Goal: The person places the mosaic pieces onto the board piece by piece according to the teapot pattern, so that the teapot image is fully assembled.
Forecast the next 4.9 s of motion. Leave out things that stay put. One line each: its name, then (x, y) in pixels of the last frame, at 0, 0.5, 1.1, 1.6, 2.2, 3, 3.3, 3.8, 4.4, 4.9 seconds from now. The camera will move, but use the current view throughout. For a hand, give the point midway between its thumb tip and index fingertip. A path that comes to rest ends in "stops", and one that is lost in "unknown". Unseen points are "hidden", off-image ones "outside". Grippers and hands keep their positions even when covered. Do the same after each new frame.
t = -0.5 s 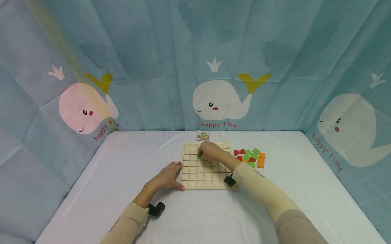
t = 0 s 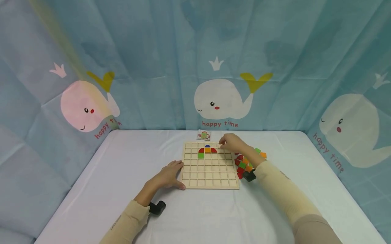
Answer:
green square tile: hidden hidden (249, 153) (249, 152) (248, 150) (228, 149) (218, 151) (209, 153) (207, 155) (207, 156)
right hand: (216, 147) (236, 147) (245, 153) (246, 154) (245, 152) (224, 150) (214, 153) (205, 156) stops

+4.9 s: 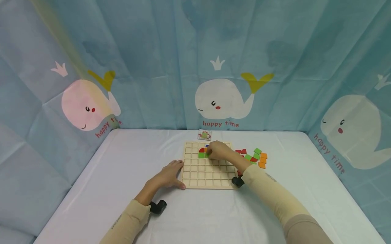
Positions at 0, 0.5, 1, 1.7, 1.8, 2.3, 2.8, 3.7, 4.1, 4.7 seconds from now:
green square tile: (258, 150) (258, 150) (258, 151) (258, 151) (258, 152) (257, 151) (257, 151) (245, 147) (234, 148) (222, 151)
right hand: (204, 157) (219, 149) (238, 146) (255, 153) (256, 154) (256, 154) (255, 153) (242, 149) (231, 149) (218, 153)

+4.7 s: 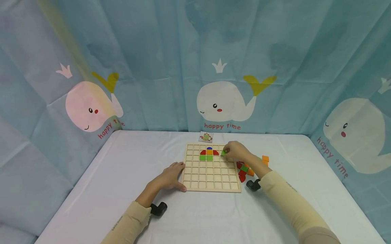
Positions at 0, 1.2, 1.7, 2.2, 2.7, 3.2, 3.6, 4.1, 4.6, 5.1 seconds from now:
green square tile: (224, 153) (216, 157) stops
orange square tile: (265, 159) (265, 159) (265, 159) (266, 159) (266, 159) (267, 159) (270, 159) (268, 157) (253, 156) (234, 159)
right hand: (220, 155) (211, 160) (216, 156) (234, 150) (252, 154) (265, 161) (267, 162) (265, 160) (249, 158) (231, 159)

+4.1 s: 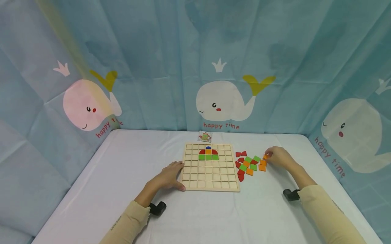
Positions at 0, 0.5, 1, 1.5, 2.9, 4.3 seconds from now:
orange square tile: (266, 157) (252, 156) (234, 158) (215, 159) (201, 163) (202, 163)
right hand: (264, 159) (248, 157) (230, 159) (210, 161) (197, 165) (236, 158)

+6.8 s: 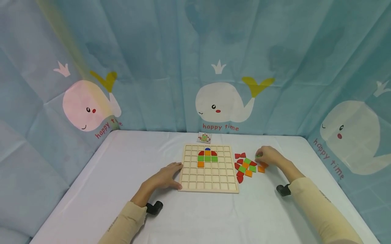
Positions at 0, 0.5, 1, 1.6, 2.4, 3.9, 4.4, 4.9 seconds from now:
green square tile: (257, 157) (256, 156) (240, 155) (218, 160) (208, 163) stops
right hand: (254, 160) (252, 159) (235, 157) (212, 163) (203, 167) (250, 163) (260, 167) (264, 169)

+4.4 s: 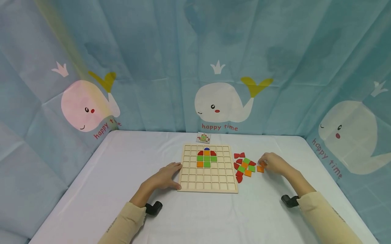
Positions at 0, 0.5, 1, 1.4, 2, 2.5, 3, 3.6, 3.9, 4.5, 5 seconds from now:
orange square tile: (263, 163) (265, 164) (267, 164) (260, 162) (242, 161) (227, 163) (216, 163) stops
right hand: (259, 167) (263, 168) (263, 168) (256, 165) (238, 164) (221, 165) (211, 166) (210, 166) (214, 165) (235, 163) (247, 169)

